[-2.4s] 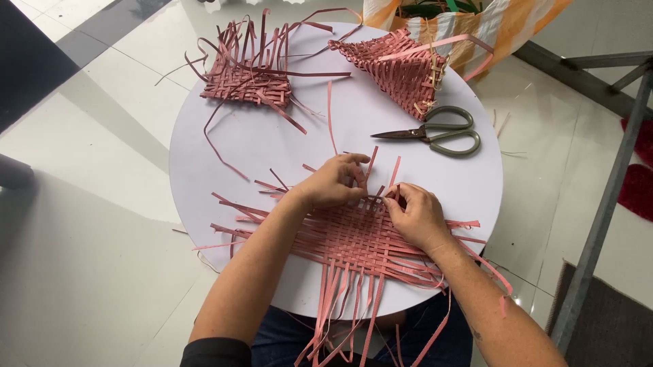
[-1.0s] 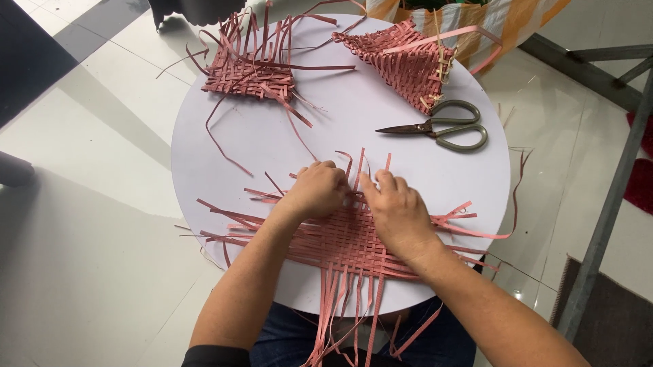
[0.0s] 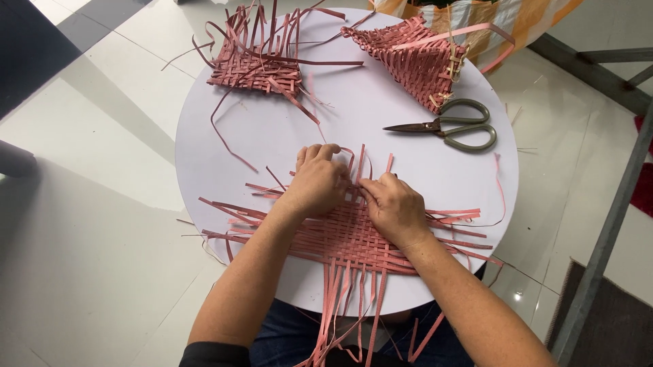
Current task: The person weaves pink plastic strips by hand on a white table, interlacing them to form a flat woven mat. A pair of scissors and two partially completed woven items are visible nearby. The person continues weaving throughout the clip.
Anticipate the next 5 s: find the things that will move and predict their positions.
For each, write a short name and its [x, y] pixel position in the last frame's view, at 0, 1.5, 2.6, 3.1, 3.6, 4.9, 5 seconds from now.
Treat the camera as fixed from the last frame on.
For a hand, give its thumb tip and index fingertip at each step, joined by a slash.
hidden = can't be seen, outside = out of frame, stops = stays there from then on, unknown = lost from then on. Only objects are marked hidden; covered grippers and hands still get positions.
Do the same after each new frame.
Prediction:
left hand: [344, 184]/[346, 179] [344, 185]/[351, 183] [301, 184]/[303, 185] [285, 181]/[286, 183] [327, 184]/[330, 166] [341, 222]/[347, 185] [343, 220]/[347, 187]
right hand: [359, 190]/[361, 185] [361, 188]/[365, 188] [350, 193]/[360, 177] [352, 197]/[358, 190] [350, 196]/[356, 189] [352, 207]/[355, 190] [355, 200]/[352, 174]

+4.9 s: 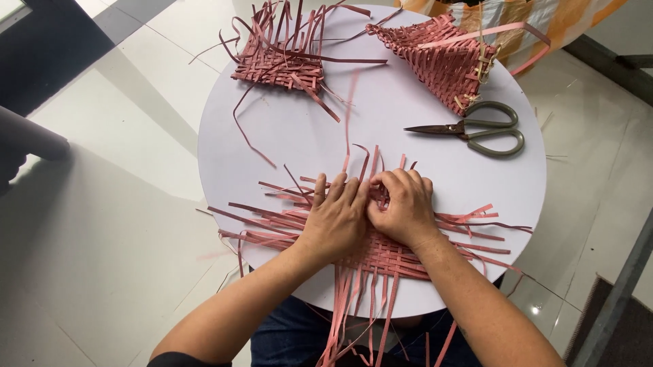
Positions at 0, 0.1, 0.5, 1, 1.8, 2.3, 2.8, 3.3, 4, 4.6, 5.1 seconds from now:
left hand: [358, 218]/[366, 181] [360, 216]/[365, 184] [360, 214]/[367, 186] [379, 215]/[370, 187] [380, 219]/[367, 201] [379, 221]/[368, 201] [379, 218]/[370, 185] [378, 217]/[370, 196] stops
right hand: [370, 204]/[374, 186] [373, 197]/[372, 170] [400, 218]/[409, 200] [394, 214]/[405, 195] [392, 218]/[389, 200] [391, 219]/[389, 206] [391, 218]/[391, 190] [390, 218]/[387, 193] [415, 199]/[414, 198] [427, 198]/[421, 201] [413, 194]/[410, 196]

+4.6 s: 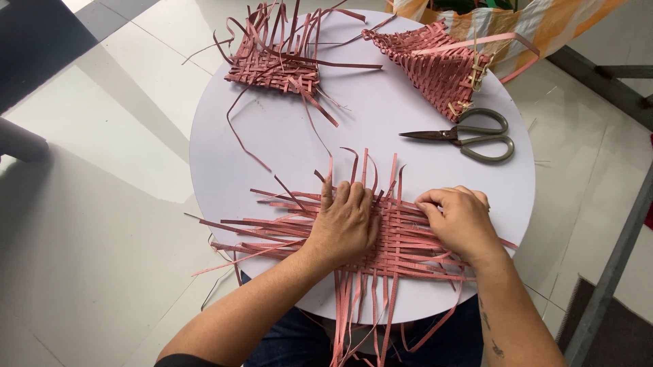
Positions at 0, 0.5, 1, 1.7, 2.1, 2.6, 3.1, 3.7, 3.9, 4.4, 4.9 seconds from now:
flat pink woven mat: [368, 236] [368, 235] [368, 236] [368, 235] [369, 235] [370, 235] [373, 212] stops
left hand: [377, 221]/[365, 205] [375, 221]/[365, 204] [375, 223]/[366, 205] [376, 221]/[365, 206] [376, 223]/[364, 208] [374, 223]/[366, 210] [376, 202]/[365, 190] [377, 202]/[366, 193] [377, 204]/[367, 193] [367, 193]/[371, 181] [355, 180]/[363, 178]
right hand: [422, 204]/[416, 206] [408, 199]/[405, 201] [403, 200]/[400, 203] [416, 202]/[411, 203] [406, 201]/[405, 206] [397, 223]/[395, 200] [394, 194]/[393, 179] [399, 194]/[395, 184] [399, 187]/[391, 181] [387, 173]/[378, 169] [386, 176]/[385, 170]

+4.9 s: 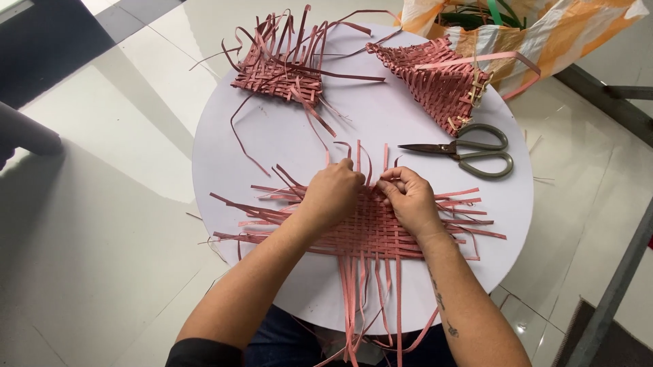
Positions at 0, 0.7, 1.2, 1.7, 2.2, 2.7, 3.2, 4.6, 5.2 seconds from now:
left hand: [349, 188]/[357, 186] [357, 192]/[362, 188] stops
right hand: [379, 185]/[379, 179] [394, 177]/[397, 176] [381, 181]/[380, 178] [379, 183]/[380, 178] [379, 189]/[385, 188] [378, 193]/[379, 178] [378, 194]/[376, 184] [381, 193]/[379, 172] [377, 193]/[372, 176]

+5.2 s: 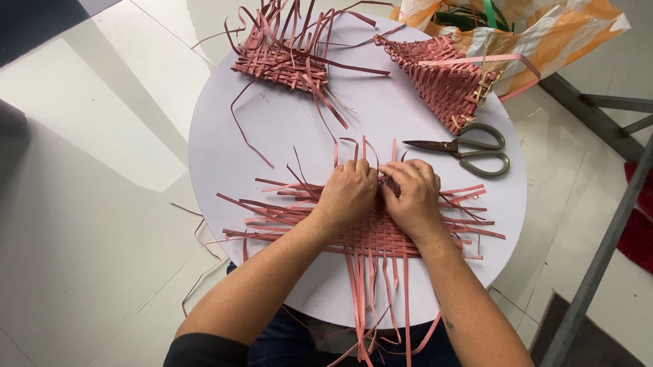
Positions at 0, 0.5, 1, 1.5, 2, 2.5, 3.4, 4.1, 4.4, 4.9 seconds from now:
left hand: [368, 185]/[365, 181] [367, 185]/[365, 180] [367, 187]/[365, 181] [366, 186]/[363, 181] [367, 189]/[364, 183] [367, 193]/[364, 185] [375, 190]/[372, 187] [378, 188]/[374, 177] [377, 191]/[374, 180] [378, 192]/[375, 193]
right hand: [383, 187]/[379, 170] [381, 185]/[382, 171] [384, 188]/[383, 170] [380, 189]/[379, 168] [381, 190]/[385, 179] [383, 186]/[383, 183] [408, 181]/[409, 183] [407, 190]/[403, 183] [408, 187]/[402, 187] [407, 195]/[410, 186]

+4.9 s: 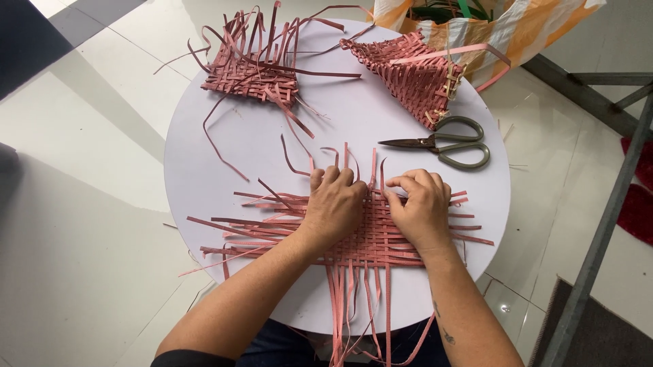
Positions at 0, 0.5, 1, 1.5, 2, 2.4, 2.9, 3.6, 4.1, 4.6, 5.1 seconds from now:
left hand: [359, 196]/[357, 197] [342, 188]/[346, 180] [343, 206]/[345, 186] [345, 192]/[348, 193] [349, 191]/[350, 189] [349, 208]/[346, 198] [349, 207]/[343, 200] [353, 203]/[349, 198] [355, 207]/[349, 199] stops
right hand: [388, 196]/[390, 187] [370, 203]/[370, 199] [359, 209]/[362, 187] [361, 200]/[359, 190] [366, 194]/[363, 187] [364, 196]/[364, 190] [360, 217]/[363, 196] [375, 215]/[380, 202] [376, 217]/[381, 205] [365, 223]/[378, 202] [364, 219]/[378, 205]

